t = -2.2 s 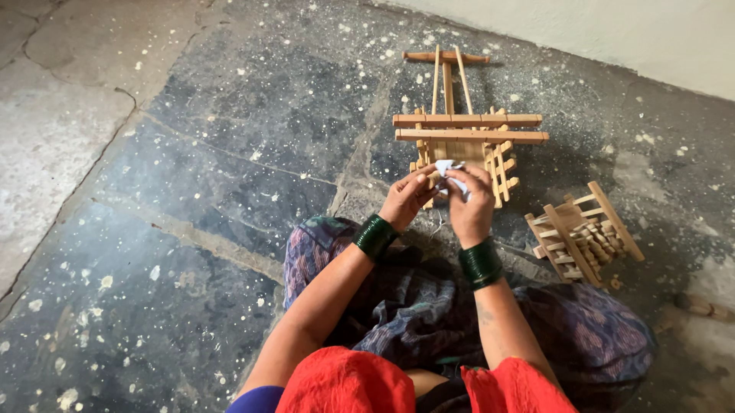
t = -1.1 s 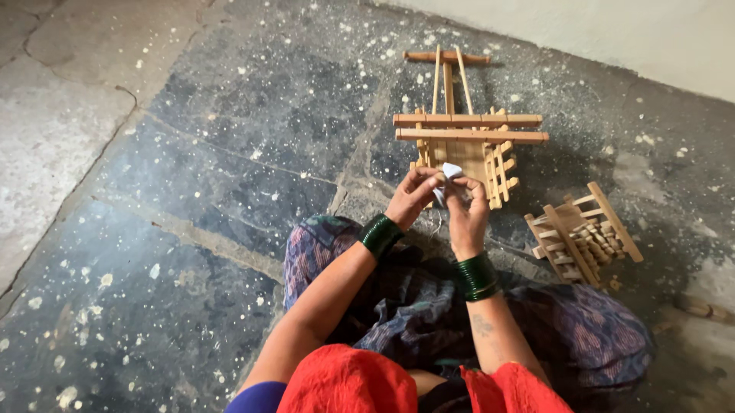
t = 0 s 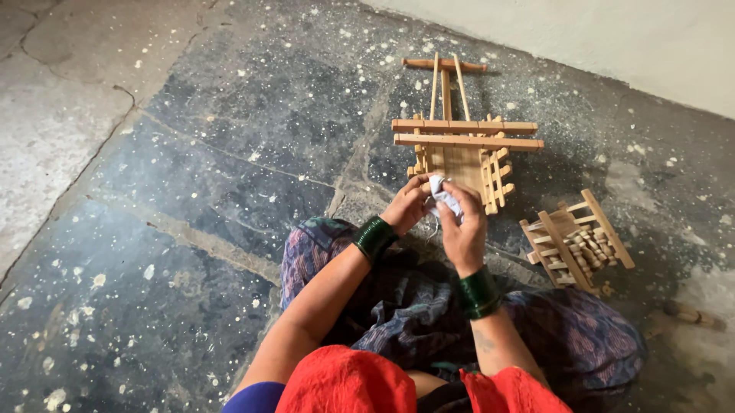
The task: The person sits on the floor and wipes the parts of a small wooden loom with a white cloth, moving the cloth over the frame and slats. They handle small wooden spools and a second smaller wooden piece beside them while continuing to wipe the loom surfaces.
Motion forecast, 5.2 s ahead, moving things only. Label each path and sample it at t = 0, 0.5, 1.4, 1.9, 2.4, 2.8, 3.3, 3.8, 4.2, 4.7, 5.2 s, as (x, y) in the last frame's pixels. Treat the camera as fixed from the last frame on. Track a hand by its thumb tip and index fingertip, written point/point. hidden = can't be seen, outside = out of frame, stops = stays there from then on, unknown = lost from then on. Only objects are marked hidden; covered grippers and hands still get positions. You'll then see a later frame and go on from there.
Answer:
white cloth: (443, 196) (457, 192) (470, 192) (459, 194) (461, 190) (457, 193) (455, 197) (446, 208) (445, 204) (446, 210) (440, 208)
small turned wooden spool: (427, 186) (440, 196) (447, 193) (441, 192) (443, 191) (441, 197) (438, 198) (441, 187) (431, 193) stops
left hand: (426, 186)/(438, 175) (437, 204)/(442, 176) (439, 206)/(447, 181) (436, 200)/(443, 177) (437, 200)/(444, 178) (441, 208)/(441, 173) (440, 211)/(443, 177) (427, 189)/(438, 175) (429, 196)/(435, 175) (418, 178)/(435, 179) (427, 191)/(439, 169)
right hand: (443, 205)/(447, 189) (456, 200)/(461, 184) (470, 199)/(476, 183) (460, 201)/(465, 187) (461, 194)/(466, 182) (459, 197)/(461, 187) (458, 202)/(459, 192) (447, 212)/(450, 201) (445, 210)/(447, 194) (442, 213)/(446, 196) (439, 212)/(442, 194)

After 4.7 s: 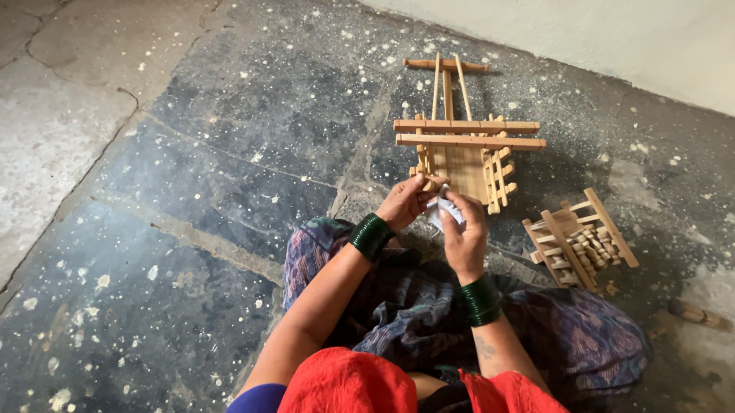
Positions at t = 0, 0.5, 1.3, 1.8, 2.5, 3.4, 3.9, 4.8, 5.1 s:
white cloth: (448, 210) (443, 207) (469, 195) (462, 196) (462, 198) (460, 207) (451, 210) (460, 240) (458, 234)
small turned wooden spool: (432, 185) (432, 189) (443, 200) (443, 197) (447, 200) (444, 210) (437, 181) (446, 190) (456, 193)
left hand: (420, 178)/(437, 179) (429, 191)/(441, 169) (440, 213)/(450, 180) (440, 210)/(447, 175) (446, 217)/(448, 179) (444, 232)/(449, 188) (440, 192)/(435, 173) (449, 213)/(439, 166) (454, 223)/(445, 169)
right hand: (444, 212)/(448, 196) (441, 212)/(444, 193) (466, 200)/(468, 186) (466, 201)/(464, 184) (465, 202)/(463, 189) (463, 210)/(463, 197) (457, 215)/(458, 200) (467, 218)/(460, 211) (459, 213)/(456, 204)

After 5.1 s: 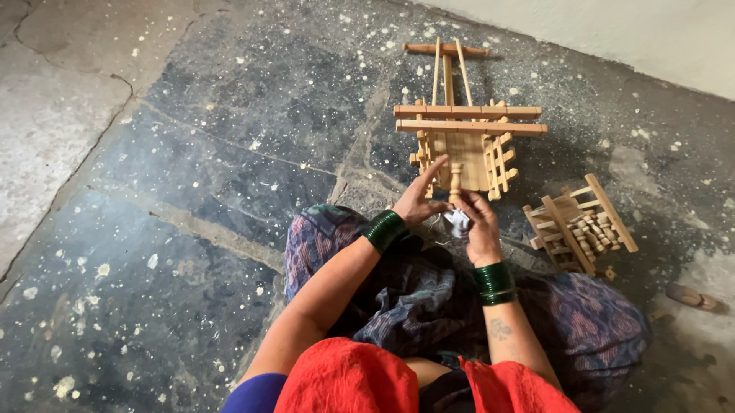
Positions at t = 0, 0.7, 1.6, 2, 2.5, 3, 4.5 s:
white cloth: (458, 221) (439, 207) (530, 206) (595, 256) (572, 261) (582, 251) (461, 192)
small turned wooden spool: (456, 180) (436, 179) (428, 177) (428, 177) (428, 177) (428, 177) hidden
left hand: (453, 210)/(444, 156) (440, 192)/(422, 158) (422, 195)/(419, 161) (414, 194)/(411, 167) (414, 197)/(414, 174) (422, 202)/(424, 176) (451, 215)/(452, 166)
right hand: (459, 199)/(456, 191) (438, 181)/(447, 175) (529, 189)/(530, 184) (591, 236)/(591, 229) (571, 247)/(584, 239) (583, 236)/(590, 227) (461, 199)/(464, 190)

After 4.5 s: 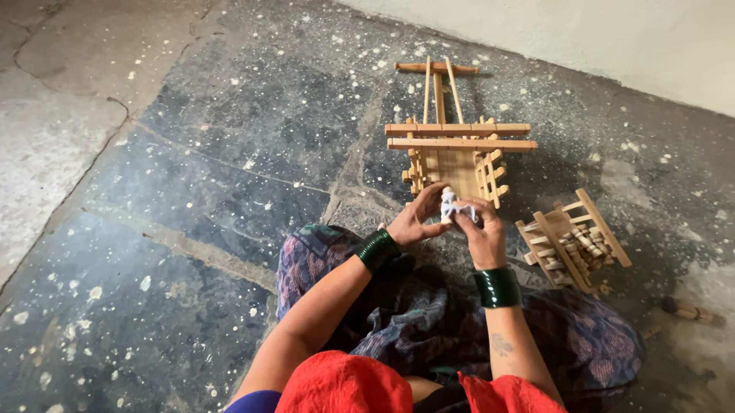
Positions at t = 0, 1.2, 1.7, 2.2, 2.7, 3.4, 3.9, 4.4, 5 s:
white cloth: (455, 208) (459, 190) (458, 194) (463, 199) (451, 198) (460, 182) (457, 190) (458, 195) (452, 200)
right hand: (456, 215)/(458, 206) (459, 196)/(461, 187) (459, 197)/(461, 189) (462, 201)/(465, 193) (443, 208)/(457, 196) (463, 193)/(468, 176) (462, 197)/(465, 184) (464, 197)/(467, 185) (462, 205)/(457, 189)

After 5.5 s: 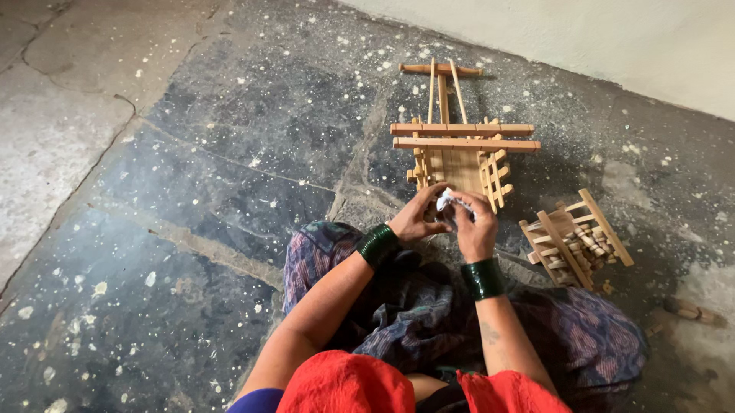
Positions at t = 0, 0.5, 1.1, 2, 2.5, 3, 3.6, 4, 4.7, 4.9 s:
white cloth: (451, 201) (445, 210) (442, 212) (473, 186) (467, 190) (464, 199) (454, 190) (442, 208) (466, 205) (451, 208)
small pale turned wooden spool: (446, 206) (440, 190) (433, 184) (446, 199) (452, 203) (450, 207) (442, 202) (429, 182) (439, 194) (430, 193)
left hand: (450, 235)/(448, 184) (446, 216)/(439, 175) (442, 203)/(433, 167) (449, 226)/(449, 177) (445, 217)/(450, 196) (445, 217)/(446, 205) (439, 206)/(442, 209) (431, 191)/(429, 184) (433, 197)/(438, 191) (430, 193)/(435, 195)
right hand: (454, 204)/(453, 194) (453, 209)/(453, 200) (445, 209)/(446, 201) (477, 190)/(477, 176) (471, 186)/(463, 182) (466, 198)/(464, 193) (459, 189)/(455, 180) (439, 208)/(451, 189) (462, 201)/(453, 192) (452, 208)/(445, 195)

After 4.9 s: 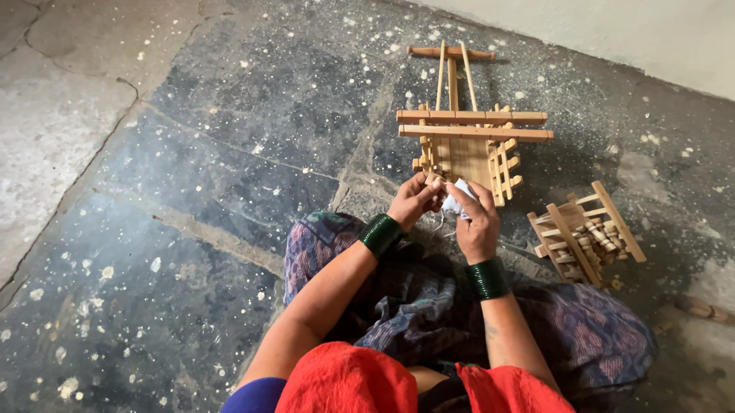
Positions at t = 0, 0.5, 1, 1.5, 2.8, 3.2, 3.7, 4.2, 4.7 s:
white cloth: (457, 198) (473, 233) (475, 223) (453, 217) (458, 205) (465, 207) (463, 206) (469, 212) (457, 209)
small pale turned wooden spool: (436, 182) (442, 184) (469, 189) (458, 187) (443, 181) (448, 183) (447, 183) (457, 184) (456, 187)
left hand: (437, 182)/(441, 184) (434, 177)/(434, 178) (443, 191)/(438, 176) (441, 194)/(439, 177) (431, 191)/(429, 172) stops
right hand: (459, 199)/(452, 185) (477, 212)/(479, 200) (466, 197)/(478, 187) (446, 195)/(463, 175) (451, 195)/(433, 156) (468, 189)/(448, 153) (462, 184)/(437, 158) (471, 203)/(459, 164) (439, 210)/(454, 159)

